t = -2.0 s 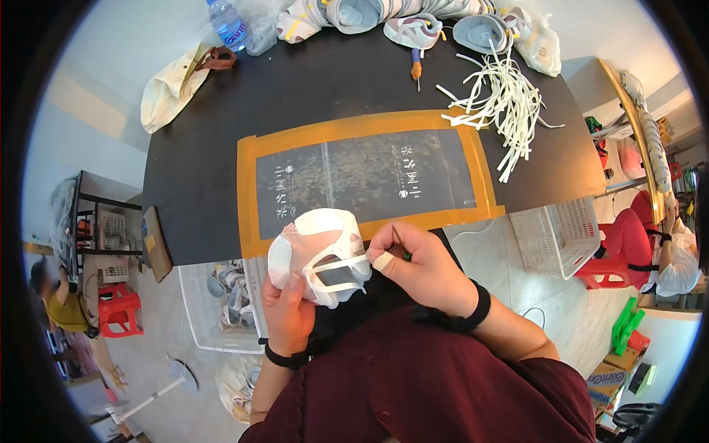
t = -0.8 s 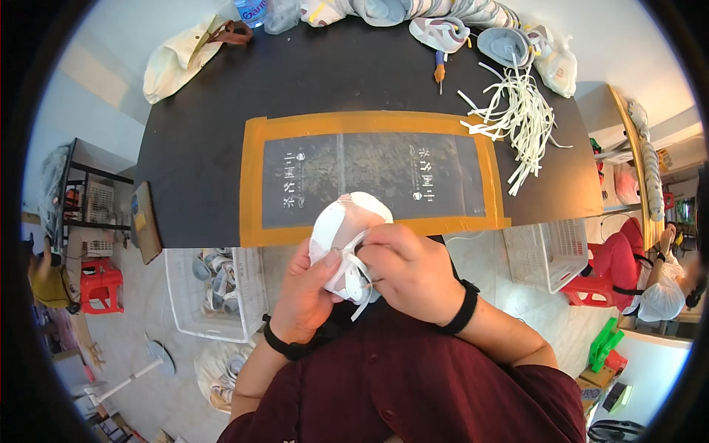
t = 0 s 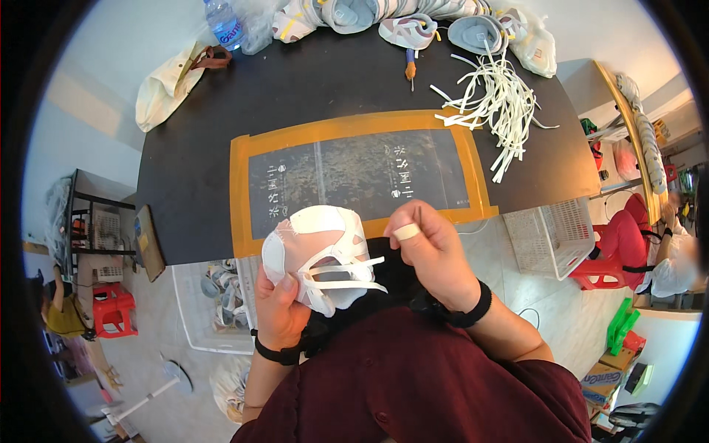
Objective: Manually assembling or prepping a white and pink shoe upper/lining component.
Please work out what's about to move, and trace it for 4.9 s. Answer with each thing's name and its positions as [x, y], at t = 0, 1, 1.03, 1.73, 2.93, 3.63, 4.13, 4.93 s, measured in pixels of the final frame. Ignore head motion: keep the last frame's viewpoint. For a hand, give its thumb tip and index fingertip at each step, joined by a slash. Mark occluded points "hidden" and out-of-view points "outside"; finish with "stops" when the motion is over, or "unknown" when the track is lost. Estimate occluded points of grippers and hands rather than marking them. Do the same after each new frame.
white and pink shoe upper: [317, 255] [307, 227] [305, 228] [329, 245] [322, 229] [312, 225] [316, 195] [316, 196]
green-handled lacing awl: hidden hidden hidden [390, 232] [384, 239] [367, 229] [355, 222] [353, 224]
white shoelace: [343, 274] [362, 247] [366, 245] [331, 245] [342, 244] [344, 235] [352, 203] [351, 206]
left hand: [287, 279]/[280, 230] [303, 294]/[299, 232] [340, 298]/[308, 232] [315, 263]/[317, 222] [328, 252]/[320, 222] [326, 248]/[316, 225] [335, 222]/[328, 202] [333, 225]/[326, 205]
right hand: [387, 229]/[389, 237] [367, 192]/[347, 196] [362, 191]/[342, 195] [354, 248]/[356, 241] [357, 246]/[361, 238] [382, 231]/[386, 217] [362, 227]/[356, 220] [365, 234]/[353, 222]

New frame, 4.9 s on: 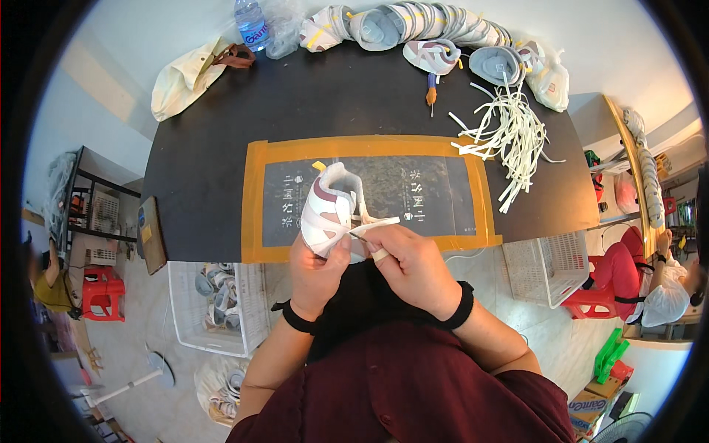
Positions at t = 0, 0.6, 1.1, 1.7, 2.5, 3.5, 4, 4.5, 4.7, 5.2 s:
white and pink shoe upper: [332, 210] [333, 210] [340, 204] [348, 192] [338, 202] [356, 253] stops
green-handled lacing awl: [367, 241] [359, 236] hidden hidden [393, 212] [390, 239] [391, 236] [383, 234] [381, 238] [384, 244]
white shoelace: [367, 225] [360, 225] [363, 205] [361, 210] [357, 216] [361, 257] stops
left hand: [346, 240]/[341, 221] [344, 239]/[341, 220] [352, 229]/[348, 209] [349, 228]/[348, 217] [333, 224]/[334, 206] [343, 251]/[342, 225] [344, 255]/[342, 230] [343, 254]/[342, 228] [342, 254]/[342, 230] [346, 249]/[344, 226]
right hand: [377, 253]/[367, 240] [383, 254]/[370, 243] [372, 225]/[373, 224] [360, 218]/[360, 214] [402, 222]/[405, 216] [369, 251]/[367, 252] [372, 251]/[366, 255] [366, 251]/[359, 254] [361, 256]/[353, 255] [363, 253]/[363, 251]

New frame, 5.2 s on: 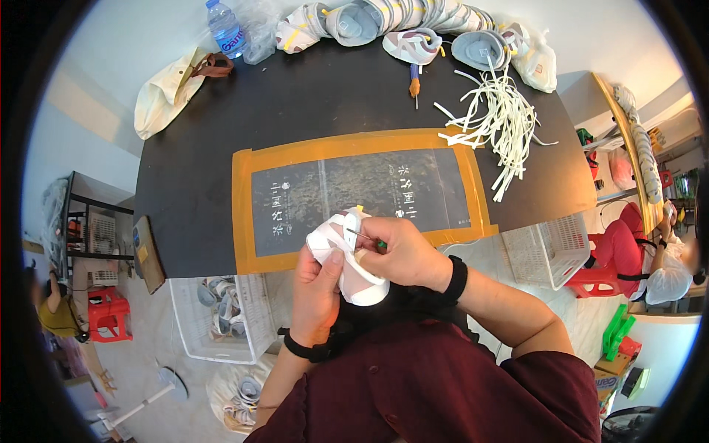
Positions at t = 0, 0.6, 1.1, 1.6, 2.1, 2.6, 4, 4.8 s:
white and pink shoe upper: [348, 255] [348, 259] [349, 257] [352, 261] [346, 266] [349, 264] [351, 203] [346, 221]
green-handled lacing awl: [377, 244] [391, 235] [368, 245] [380, 233] [387, 241] [376, 242] [401, 226] [390, 253]
white shoelace: [354, 259] [357, 253] [354, 266] [355, 258] [350, 263] [355, 265] [365, 208] [358, 220]
left hand: [338, 252]/[334, 229] [333, 259]/[329, 233] [343, 273]/[338, 245] [335, 267]/[332, 238] [321, 259]/[323, 245] [336, 258]/[335, 239] [355, 245]/[349, 226] [341, 251]/[341, 228]
right hand: [356, 255]/[356, 253] [379, 247]/[367, 232] [365, 253]/[352, 240] [369, 250]/[364, 242] [367, 260]/[360, 256] [364, 261]/[354, 250] [383, 232]/[374, 214] [362, 261]/[368, 260]

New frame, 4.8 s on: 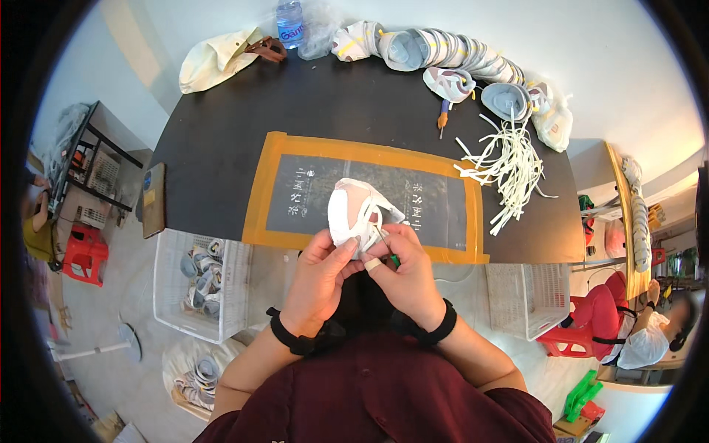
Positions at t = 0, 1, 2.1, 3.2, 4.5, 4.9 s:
white and pink shoe upper: [360, 217] [348, 227] [354, 232] [356, 230] [371, 226] [370, 219]
white shoelace: [371, 219] [359, 230] [367, 237] [369, 235] [390, 231] hidden
left hand: [350, 242]/[354, 223] [345, 252]/[349, 235] [357, 263]/[356, 241] [361, 258]/[356, 234] [366, 251]/[366, 241] [368, 250]/[368, 246]
right hand: [365, 257]/[370, 258] [364, 253]/[367, 247] [374, 252]/[376, 251] [406, 262]/[405, 258] [396, 264]/[392, 252] [392, 258]/[386, 243]

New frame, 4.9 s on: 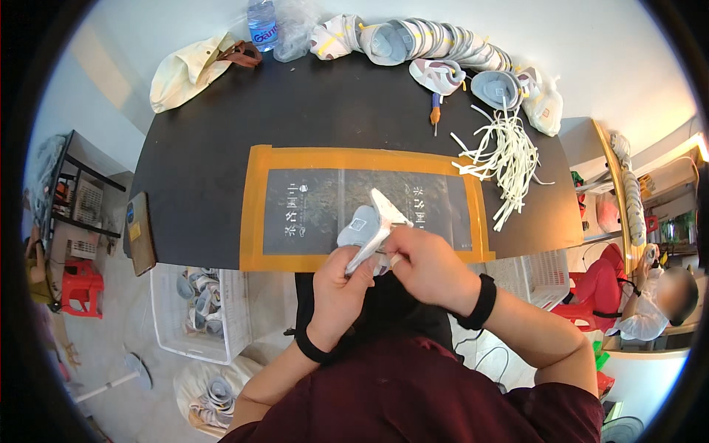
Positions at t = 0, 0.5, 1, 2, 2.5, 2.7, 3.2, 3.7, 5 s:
white and pink shoe upper: [371, 228] [370, 221] [367, 223] [356, 251] [350, 252] [347, 249] [344, 240] [346, 231] [366, 281]
white shoelace: hidden hidden hidden [364, 248] [358, 248] [360, 246] [351, 238] [353, 232] [373, 276]
left hand: [373, 261]/[372, 256] [366, 257]/[368, 249] [369, 253]/[370, 248] [353, 272]/[351, 252] [359, 269]/[360, 253] [347, 266]/[348, 250] [335, 252]/[334, 238] [336, 242]/[335, 232] [346, 275]/[347, 257]
right hand: [398, 267]/[391, 252] [387, 262]/[383, 256] [375, 247]/[375, 246] [386, 279]/[380, 262] [382, 274]/[372, 259] [381, 275]/[379, 263] [381, 283]/[379, 274] [394, 270]/[390, 265] [410, 271]/[399, 266]

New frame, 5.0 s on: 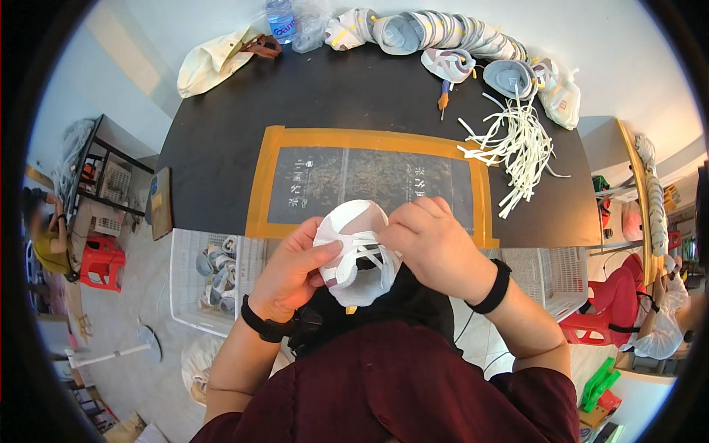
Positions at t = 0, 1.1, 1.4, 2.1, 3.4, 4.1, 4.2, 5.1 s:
white and pink shoe upper: [357, 253] [365, 247] [357, 239] [332, 187] [349, 215] [344, 207] [344, 207] [337, 207]
green-handled lacing awl: hidden [415, 238] [441, 223] [409, 164] [396, 220] [393, 222] [391, 223] [368, 226]
white shoelace: [364, 248] [370, 237] [367, 236] [370, 186] [366, 220] [368, 215] stops
left hand: [337, 244]/[341, 228] [347, 224]/[355, 217] [334, 216]/[341, 209] [336, 225]/[328, 176] [347, 227]/[348, 200] [356, 229]/[351, 202] [356, 227]/[351, 202] [352, 225]/[347, 203]
right hand: [402, 248]/[390, 240] [382, 250]/[393, 230] [417, 226]/[412, 231] [387, 177]/[366, 163] [370, 225]/[372, 218] [375, 223]/[375, 218] [374, 224]/[375, 220] [378, 234]/[374, 226]

